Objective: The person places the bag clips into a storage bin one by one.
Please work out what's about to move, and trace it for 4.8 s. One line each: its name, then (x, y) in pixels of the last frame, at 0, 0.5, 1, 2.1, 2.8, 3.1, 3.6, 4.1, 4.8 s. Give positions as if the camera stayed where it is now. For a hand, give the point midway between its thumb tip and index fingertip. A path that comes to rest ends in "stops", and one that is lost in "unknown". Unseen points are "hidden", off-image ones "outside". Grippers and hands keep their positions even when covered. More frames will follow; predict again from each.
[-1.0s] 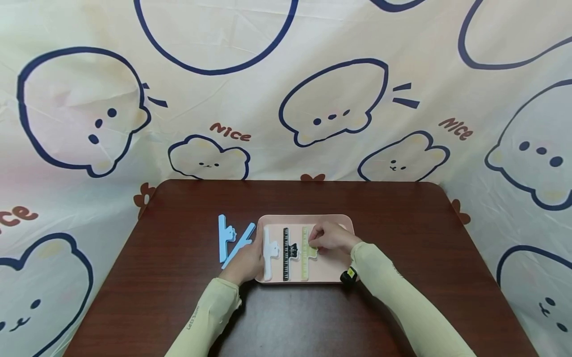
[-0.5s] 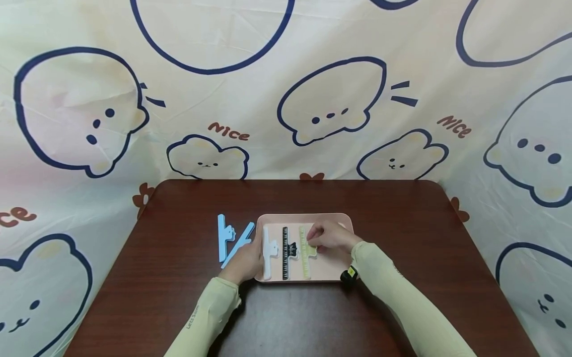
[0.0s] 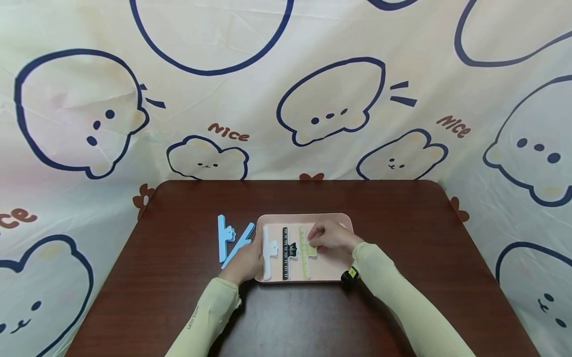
left hand: (256, 234) (257, 236) (257, 235) (255, 233) (244, 241) (247, 248) (239, 243) (230, 238) (225, 225)
right hand: (304, 242) (322, 219) (343, 219) (345, 234) stops

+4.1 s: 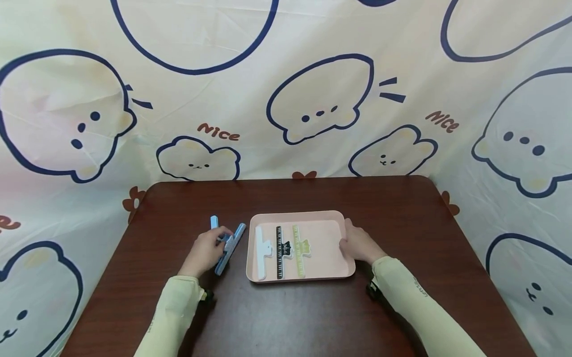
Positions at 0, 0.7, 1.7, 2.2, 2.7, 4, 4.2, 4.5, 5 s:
light blue bag clip: (230, 248) (228, 235) (249, 228) (267, 227) (287, 236) (308, 233) (312, 233) (319, 233) (324, 234)
left hand: (223, 239) (218, 226) (239, 225) (255, 224) (274, 231) (298, 227) (302, 226) (307, 227) (311, 230)

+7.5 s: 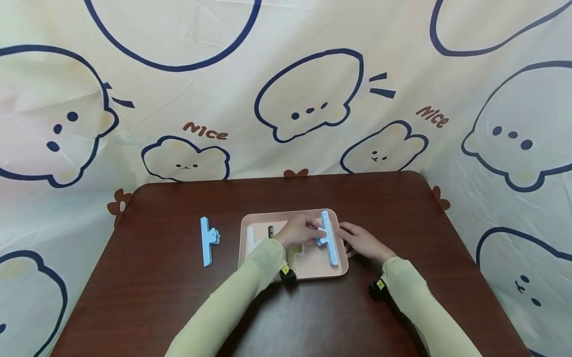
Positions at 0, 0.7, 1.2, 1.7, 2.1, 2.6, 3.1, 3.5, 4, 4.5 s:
light blue bag clip: (208, 240) (208, 240) (208, 240) (208, 240) (208, 240) (209, 239) (206, 237) (200, 235) (192, 236) (204, 229)
left hand: (319, 234) (320, 241) (318, 238) (275, 223) (222, 224) (215, 235) (212, 233) (203, 228) (194, 232) (195, 223)

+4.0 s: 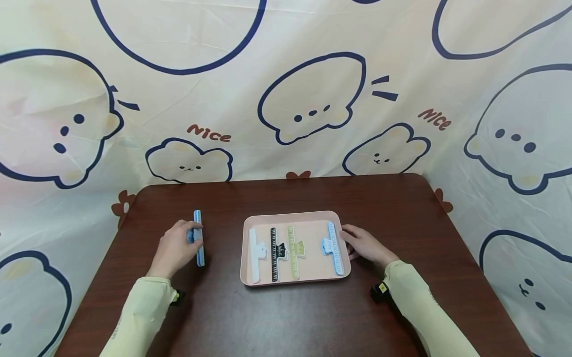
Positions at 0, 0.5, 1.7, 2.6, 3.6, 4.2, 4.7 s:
light blue bag clip: (198, 237) (209, 229) (240, 226) (278, 235) (297, 233) (304, 234) (308, 237)
left hand: (197, 233) (198, 225) (227, 222) (268, 231) (286, 230) (294, 232) (299, 234)

